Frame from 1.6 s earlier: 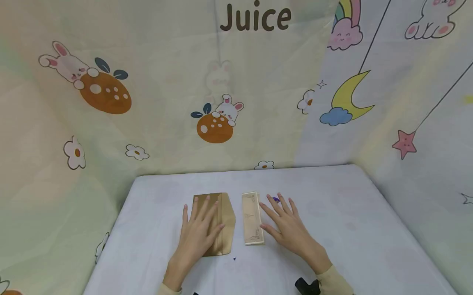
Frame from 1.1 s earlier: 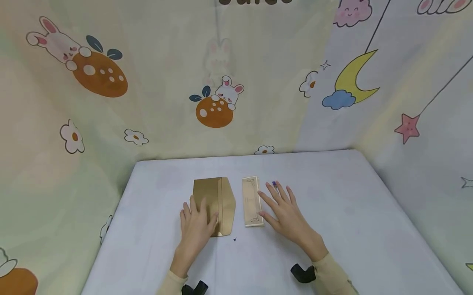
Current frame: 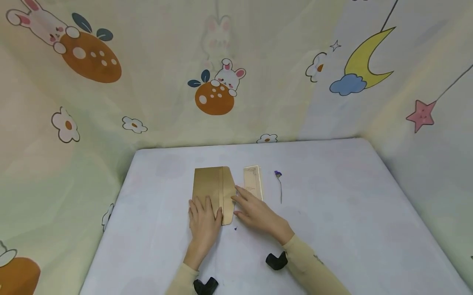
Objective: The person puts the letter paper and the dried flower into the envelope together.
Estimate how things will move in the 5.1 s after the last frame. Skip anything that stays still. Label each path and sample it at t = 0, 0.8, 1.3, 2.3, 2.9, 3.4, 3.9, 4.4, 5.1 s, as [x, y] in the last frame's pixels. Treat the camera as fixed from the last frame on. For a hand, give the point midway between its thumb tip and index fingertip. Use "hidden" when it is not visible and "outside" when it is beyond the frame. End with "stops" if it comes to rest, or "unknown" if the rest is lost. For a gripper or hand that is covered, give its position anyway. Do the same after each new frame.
left hand: [215, 204] [214, 203] [219, 200] [225, 212] stops
right hand: [235, 207] [226, 206] [225, 206] [227, 203] [252, 189] [260, 189] [254, 191] [255, 191] [261, 190]

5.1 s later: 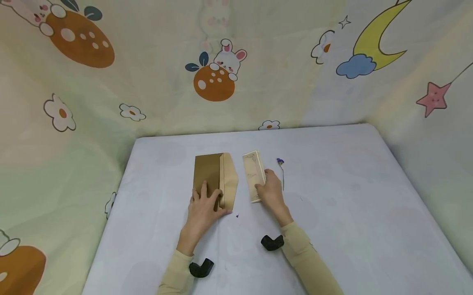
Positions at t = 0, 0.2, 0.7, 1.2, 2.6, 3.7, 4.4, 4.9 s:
cream folded letter paper: [254, 175] [255, 177] [254, 178] [243, 177] [225, 179] [222, 180] [220, 177] hidden
right hand: [263, 179] [264, 179] [262, 179] [251, 179] [232, 185] [227, 183] [221, 183] [220, 183]

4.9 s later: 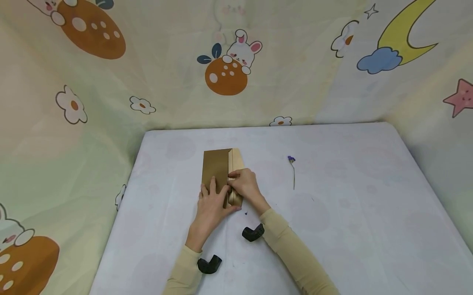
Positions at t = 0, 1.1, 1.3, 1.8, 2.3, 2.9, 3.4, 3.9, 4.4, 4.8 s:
purple dried flower: [293, 170] [293, 170] [293, 170] [293, 170] [293, 169] [290, 169] [276, 171] [253, 175] [238, 180] [234, 181]
right hand: [229, 180] [248, 179] [258, 176] [287, 172] [297, 169] [297, 171] [279, 172] [256, 177] [242, 181] [239, 182]

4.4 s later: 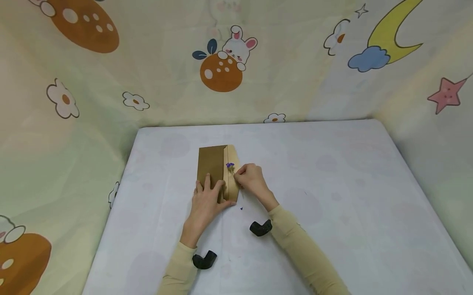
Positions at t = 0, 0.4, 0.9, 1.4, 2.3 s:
purple dried flower: [234, 175] [230, 176] [223, 173] hidden hidden
right hand: [238, 177] [235, 178] [227, 176] [223, 173] [224, 170]

